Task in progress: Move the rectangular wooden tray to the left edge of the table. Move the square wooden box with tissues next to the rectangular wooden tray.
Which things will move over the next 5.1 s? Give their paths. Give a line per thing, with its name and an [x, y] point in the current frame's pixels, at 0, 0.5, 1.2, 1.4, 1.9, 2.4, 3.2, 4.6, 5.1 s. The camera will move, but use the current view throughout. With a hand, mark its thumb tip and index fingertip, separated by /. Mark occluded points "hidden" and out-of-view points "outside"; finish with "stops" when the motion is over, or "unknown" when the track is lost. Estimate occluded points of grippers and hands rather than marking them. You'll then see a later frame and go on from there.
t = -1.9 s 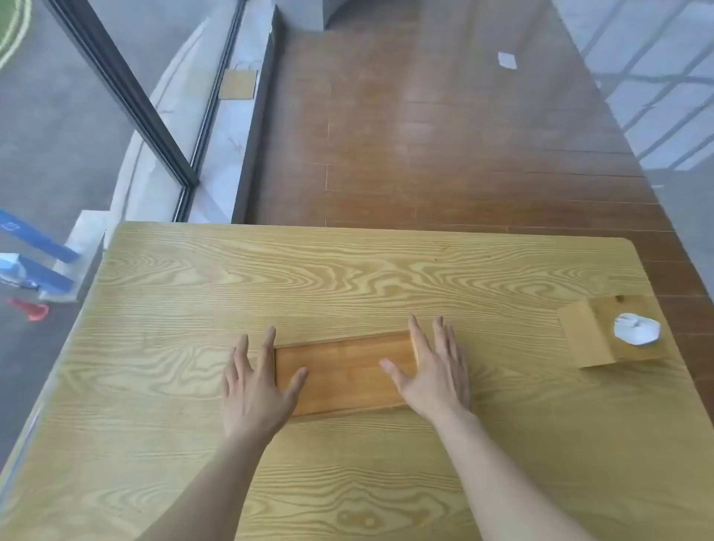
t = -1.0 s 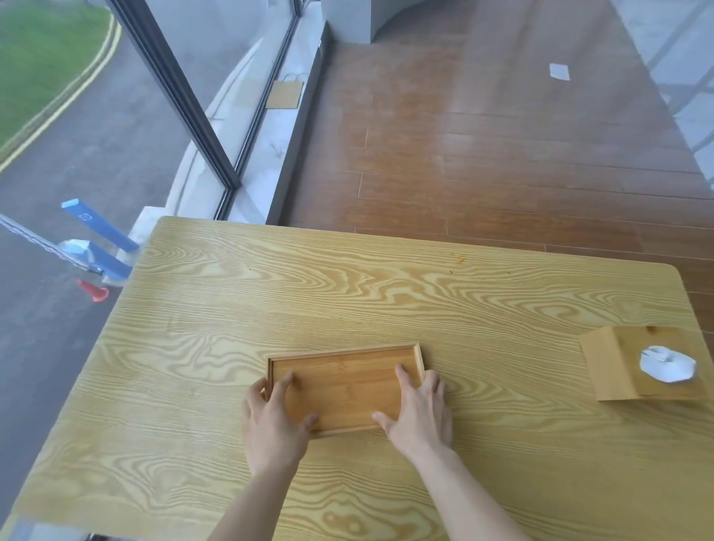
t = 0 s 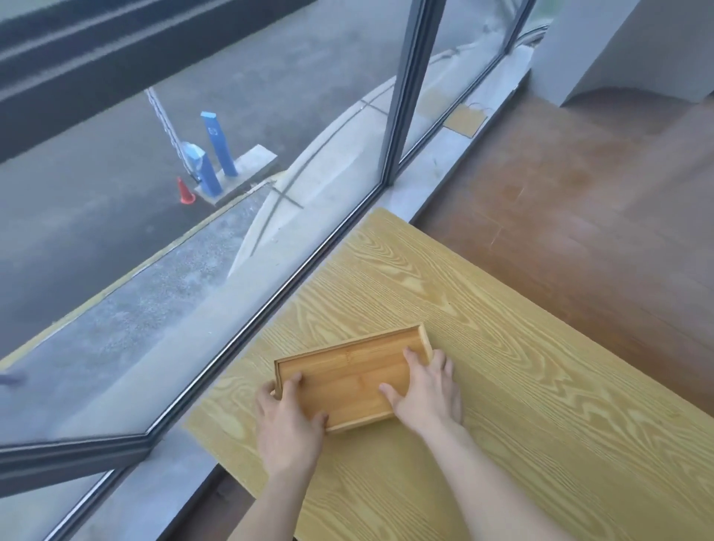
rectangular wooden tray: [355, 378] [309, 350] [318, 336] [310, 328] [306, 322] [307, 324] [309, 324] [336, 317] [336, 317]
left hand: [324, 412]/[297, 375] [287, 407]/[266, 379] [330, 384]/[310, 341] [322, 376]/[302, 335] [319, 368]/[297, 328] [324, 372]/[300, 331] [323, 372]/[300, 330] outside outside
right hand: [379, 382]/[410, 345] [323, 332]/[342, 299] [337, 366]/[344, 328] [329, 356]/[335, 320] [327, 349]/[332, 314] [330, 352]/[333, 315] [331, 352]/[334, 315] outside outside

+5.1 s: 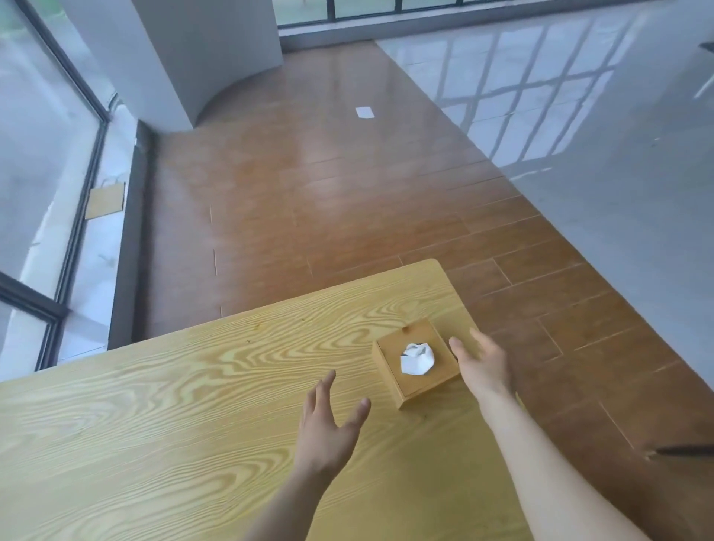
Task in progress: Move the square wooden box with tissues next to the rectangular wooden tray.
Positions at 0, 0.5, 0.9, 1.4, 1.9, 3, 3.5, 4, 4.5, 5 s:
square wooden tissue box: [415, 363] [414, 361] [405, 364] [372, 362] [280, 355] outside outside outside outside outside
left hand: [367, 398]/[334, 367] [410, 373]/[374, 358] [406, 384]/[371, 357] [368, 386]/[337, 354] [269, 383]/[241, 354] outside outside outside outside outside
right hand: [451, 338]/[468, 329] [431, 350]/[444, 341] [420, 365]/[430, 361] [385, 366]/[402, 358] [291, 356]/[317, 342] outside outside outside outside outside

